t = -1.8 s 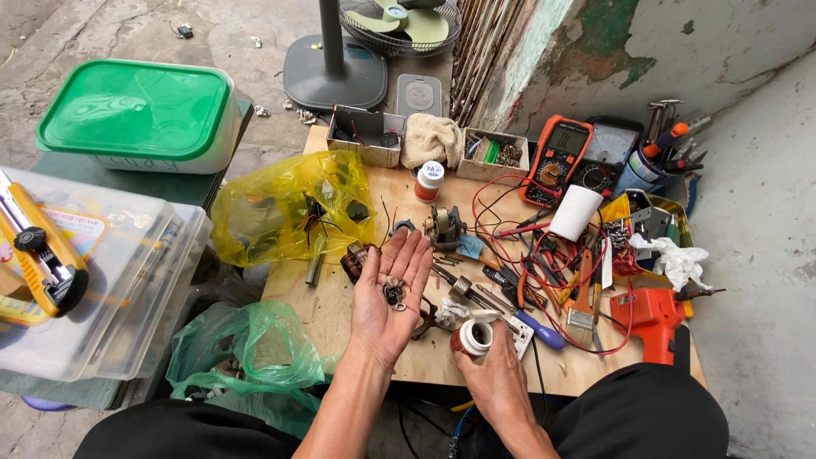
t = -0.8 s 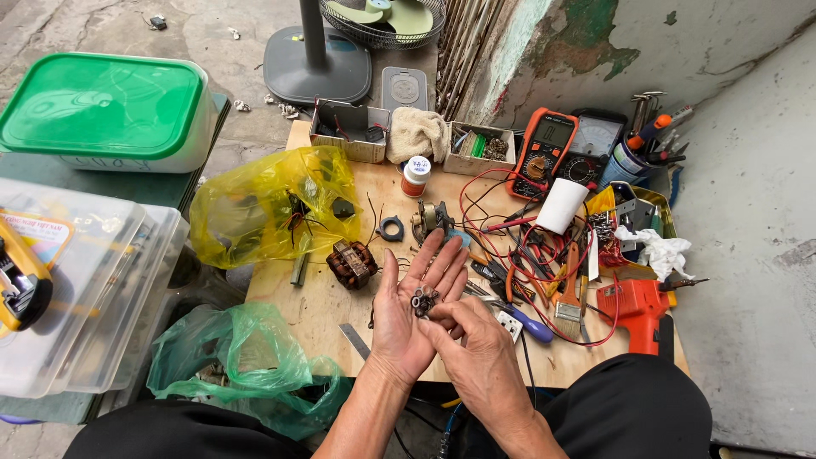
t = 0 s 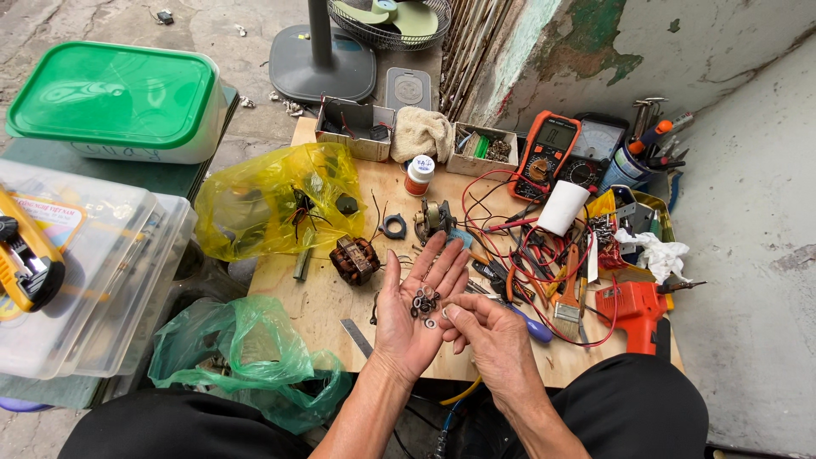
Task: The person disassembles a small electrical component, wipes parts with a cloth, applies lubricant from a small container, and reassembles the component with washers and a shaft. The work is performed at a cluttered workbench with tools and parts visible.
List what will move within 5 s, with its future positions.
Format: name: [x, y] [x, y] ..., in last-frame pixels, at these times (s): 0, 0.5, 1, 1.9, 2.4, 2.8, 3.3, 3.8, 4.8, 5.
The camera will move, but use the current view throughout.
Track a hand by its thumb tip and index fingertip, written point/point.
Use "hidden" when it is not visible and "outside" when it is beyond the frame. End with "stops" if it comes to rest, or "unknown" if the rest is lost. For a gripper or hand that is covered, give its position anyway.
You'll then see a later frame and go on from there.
red pill bottle with white flip lid: [476, 313] [476, 313] [476, 313] [477, 311] [445, 324] [427, 323] stops
handful of small washers: [425, 305] [420, 304] [358, 286] [396, 292] [394, 297] [394, 297] [400, 298] [399, 300] [401, 295] [403, 293]
thin metal washer: [446, 311] [447, 313] [431, 329] [407, 352] hidden hidden hidden hidden hidden hidden
left hand: [390, 252]/[443, 237] [387, 254]/[439, 239] [315, 241]/[359, 217] [363, 243]/[407, 227] [359, 251]/[402, 235] [346, 248]/[408, 231] [367, 242]/[417, 231] [368, 246]/[416, 236] [370, 241]/[419, 231] [372, 238]/[423, 226]
right hand: [449, 309]/[443, 304] [450, 315]/[446, 308] [407, 345]/[400, 344] [461, 323]/[489, 298] [426, 332]/[453, 294] [417, 328]/[434, 290] [420, 334]/[439, 294] [416, 339]/[438, 285] [420, 333]/[434, 279] [416, 331]/[436, 276]

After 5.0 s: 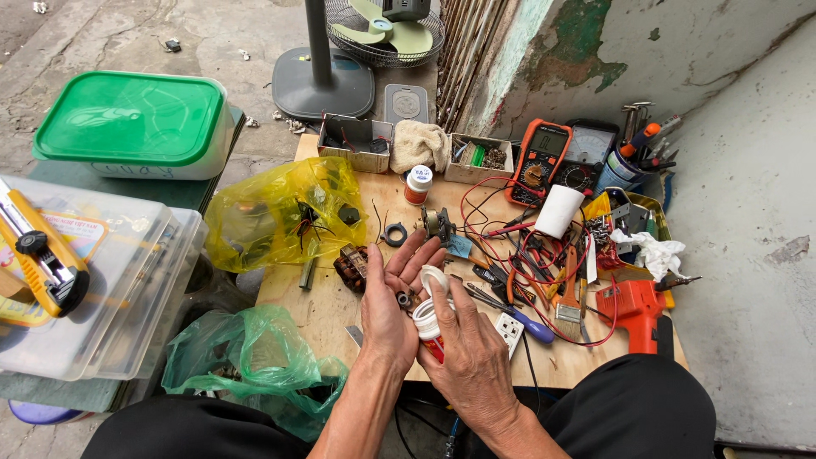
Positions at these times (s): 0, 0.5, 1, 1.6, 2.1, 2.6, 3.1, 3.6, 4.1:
red pill bottle with white flip lid: [430, 329] [430, 326] [437, 329] [447, 318] [425, 320] [444, 311] [458, 304] [466, 305] [470, 325]
handful of small washers: [404, 300] [411, 302] [425, 299] hidden hidden hidden hidden hidden hidden
left hand: [372, 247]/[422, 234] [366, 237]/[436, 229] [366, 247]/[429, 220] [376, 243]/[416, 216] [327, 252]/[387, 227] [369, 256]/[410, 238] [387, 257]/[420, 240] [393, 263]/[422, 246] [386, 252]/[428, 237]
right hand: [418, 336]/[435, 280] [414, 324]/[426, 286] [413, 322]/[439, 292] [423, 305]/[450, 279] [420, 318]/[427, 286] [431, 314]/[446, 270] [441, 303]/[465, 260] [437, 305]/[477, 259] [450, 327]/[475, 279]

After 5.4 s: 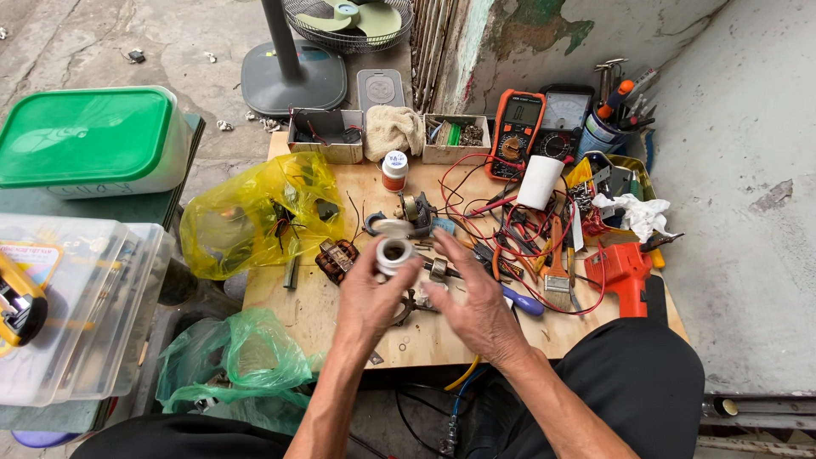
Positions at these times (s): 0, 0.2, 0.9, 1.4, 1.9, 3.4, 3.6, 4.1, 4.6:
red pill bottle with white flip lid: [393, 256] [326, 251] [297, 270] [291, 274] [291, 273] [430, 156] [431, 166] stops
round metal motor end housing with rod: [402, 307] [402, 307] [402, 307] [385, 297] [436, 232] [394, 293] stops
left hand: [422, 263]/[398, 234] [356, 248]/[324, 232] [325, 260]/[290, 254] [321, 263]/[283, 258] [319, 262]/[283, 258] [439, 161]/[429, 149] [436, 164]/[428, 158] [445, 182]/[423, 157] [447, 194]/[426, 157]
right hand: [424, 285]/[439, 226] [465, 295]/[459, 283] [454, 290]/[455, 293] [403, 293]/[402, 282] [457, 227]/[457, 225] [460, 256]/[464, 242] [459, 260]/[462, 242] [460, 262]/[466, 251] [475, 252]/[468, 254]

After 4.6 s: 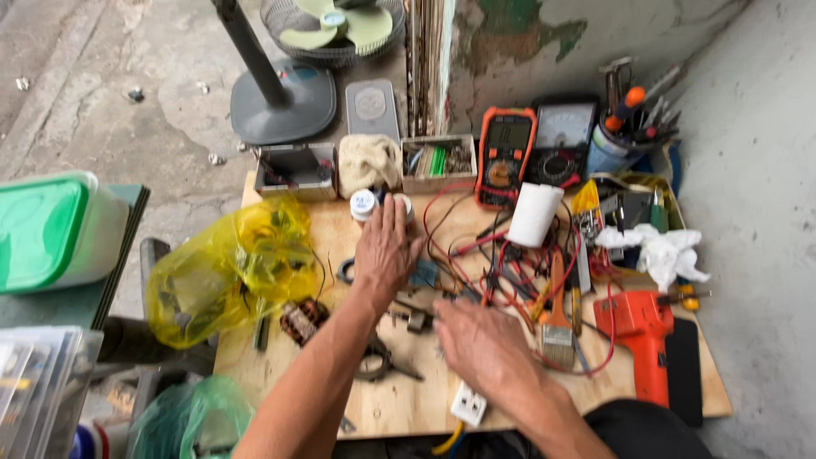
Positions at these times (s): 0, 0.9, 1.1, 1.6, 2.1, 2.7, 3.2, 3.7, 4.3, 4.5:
left hand: [425, 238]/[399, 199] [289, 401]/[290, 375] [289, 377]/[312, 390] [310, 389]/[317, 370] [340, 386]/[336, 361] [326, 390]/[328, 364] [354, 373]/[356, 360] [352, 368]/[359, 364] stops
right hand: [443, 326]/[438, 325] [415, 391]/[415, 386] [414, 391]/[416, 378] [428, 374]/[433, 356] [438, 357]/[444, 341] [414, 344]/[423, 307] [412, 385]/[411, 367] [403, 401]/[405, 397] stops

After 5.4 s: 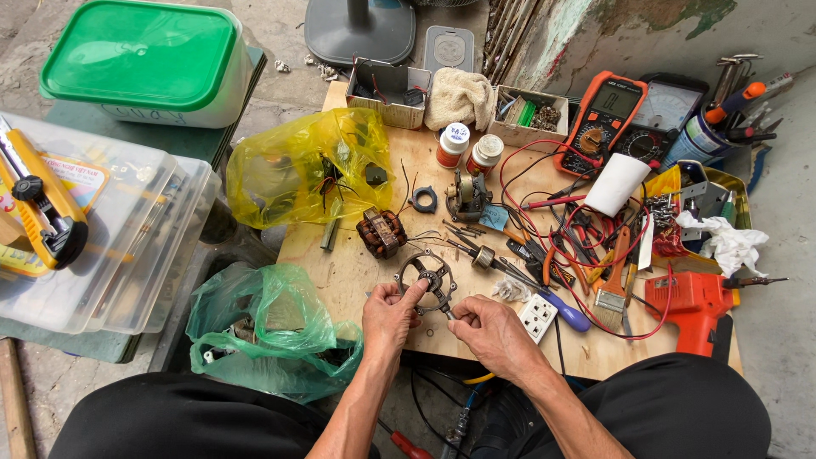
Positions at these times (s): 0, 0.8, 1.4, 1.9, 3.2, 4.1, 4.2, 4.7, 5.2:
round metal motor end housing with rod: [427, 280] [424, 275] [424, 287] [422, 288] [376, 294] [374, 296] [375, 297] [380, 298] [384, 298]
left hand: [424, 280]/[402, 295] [386, 267]/[413, 270] [402, 283]/[421, 281] [399, 285]/[419, 282] [345, 295]/[374, 291] [343, 297]/[374, 289] [345, 296]/[374, 292] [350, 292]/[384, 292] [351, 291]/[387, 292]
right hand: [451, 325]/[456, 329] [446, 321]/[444, 314] [431, 302]/[429, 280] [426, 294]/[426, 290] [447, 289]/[451, 285] [452, 287]/[444, 284] [457, 284]/[449, 281] [469, 269]/[458, 284] [470, 267]/[456, 279]

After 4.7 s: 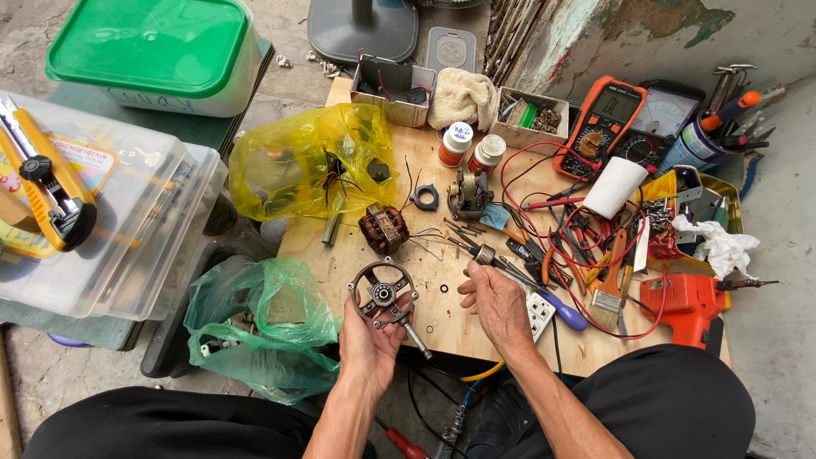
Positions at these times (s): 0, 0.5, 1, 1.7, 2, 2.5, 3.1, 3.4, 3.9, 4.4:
round metal motor end housing with rod: [383, 293] [387, 293] [390, 291] [431, 273] [438, 275] [443, 279] [459, 283] [463, 274] [463, 273] [459, 286]
small crumpled white wipe: [515, 289] [515, 289] [515, 289] [515, 289] [508, 286] [461, 275] [470, 267] [460, 265] [470, 270] [476, 285]
left hand: [353, 287]/[386, 287] [354, 285]/[389, 288] [356, 289]/[389, 283] [405, 267]/[429, 262] [407, 265]/[436, 265] [416, 264]/[442, 269] [443, 268]/[459, 266] [463, 280]/[442, 244] [468, 285]/[441, 245] [425, 260]/[456, 277]
right hand: [472, 266]/[460, 280] [473, 264]/[458, 276] [473, 265]/[459, 283] [529, 287]/[524, 274] [497, 294]/[510, 283] [466, 291]/[457, 272] [462, 284]/[458, 281] [467, 275]/[472, 272] [466, 281]/[466, 276] [476, 284]/[473, 274]

